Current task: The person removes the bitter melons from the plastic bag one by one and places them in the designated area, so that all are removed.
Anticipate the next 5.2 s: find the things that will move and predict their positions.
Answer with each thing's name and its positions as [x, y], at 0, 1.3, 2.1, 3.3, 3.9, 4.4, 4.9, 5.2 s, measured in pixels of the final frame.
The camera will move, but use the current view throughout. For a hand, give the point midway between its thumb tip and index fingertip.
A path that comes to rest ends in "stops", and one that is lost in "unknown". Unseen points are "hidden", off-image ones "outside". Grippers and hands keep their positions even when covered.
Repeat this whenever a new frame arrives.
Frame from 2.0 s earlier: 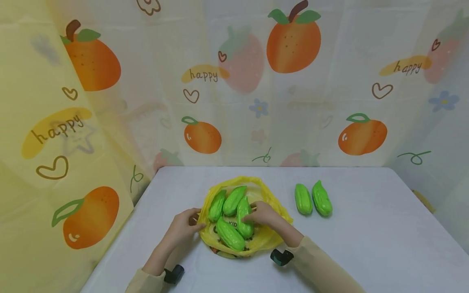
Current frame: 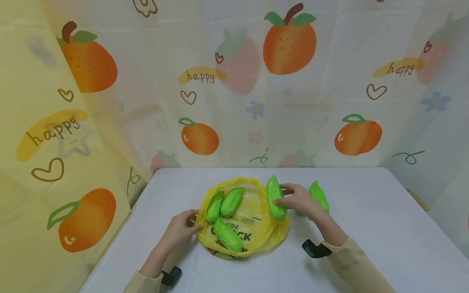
green bitter melon: [276, 198] [301, 195] [318, 195] [338, 198] stops
right hand: [273, 193] [299, 189] [315, 189] [336, 192] [337, 195] [336, 195] [339, 193] [338, 189]

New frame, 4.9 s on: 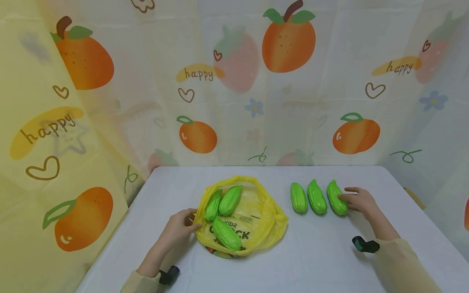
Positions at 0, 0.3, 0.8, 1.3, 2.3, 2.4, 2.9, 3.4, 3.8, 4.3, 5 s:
right hand: [337, 192] [336, 188] [320, 185] [302, 189] [263, 205] [258, 206] [241, 210] [228, 219] [221, 229] [220, 233] [219, 238]

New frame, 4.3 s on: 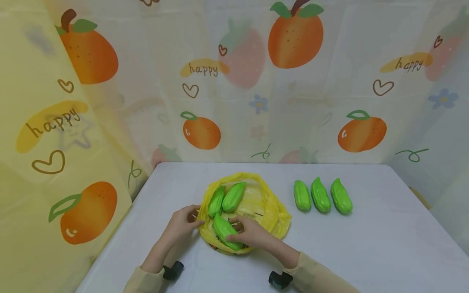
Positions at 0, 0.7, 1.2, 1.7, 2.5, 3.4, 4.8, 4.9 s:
green bitter melon: [227, 233] [225, 235] [229, 232] [237, 222] [252, 213] [268, 210] [294, 223] [296, 225]
right hand: [223, 230] [222, 234] [225, 231] [233, 220] [248, 211] [264, 208] [291, 219] [292, 221]

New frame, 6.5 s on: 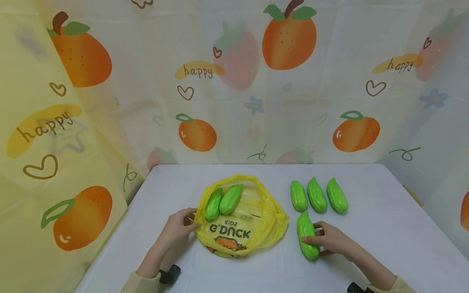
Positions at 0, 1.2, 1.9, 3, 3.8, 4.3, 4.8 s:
right hand: [303, 232] [302, 230] [307, 210] [266, 190] [246, 189] [236, 190] [232, 193]

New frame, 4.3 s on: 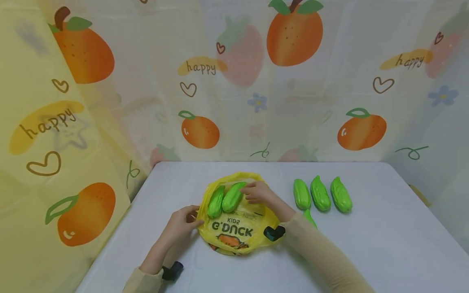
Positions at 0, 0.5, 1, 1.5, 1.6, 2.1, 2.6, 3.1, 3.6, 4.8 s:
green bitter melon: [234, 197] [232, 197] [232, 198] [232, 197] [232, 197] [232, 197] [234, 196] [235, 194] [236, 193] [261, 205]
right hand: [239, 188] [234, 191] [229, 194] [228, 194] [229, 194] [230, 194] [231, 192] [231, 189] [232, 189] [256, 199]

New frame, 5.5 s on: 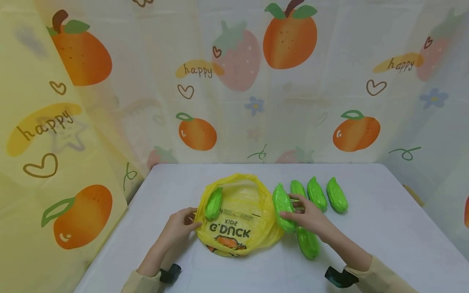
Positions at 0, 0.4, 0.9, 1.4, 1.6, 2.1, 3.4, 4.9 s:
green bitter melon: [284, 208] [299, 213] [316, 218] [327, 225] [330, 229] [329, 237] stops
right hand: [279, 202] [294, 206] [312, 210] [323, 217] [325, 220] [324, 228] [324, 227] [305, 195]

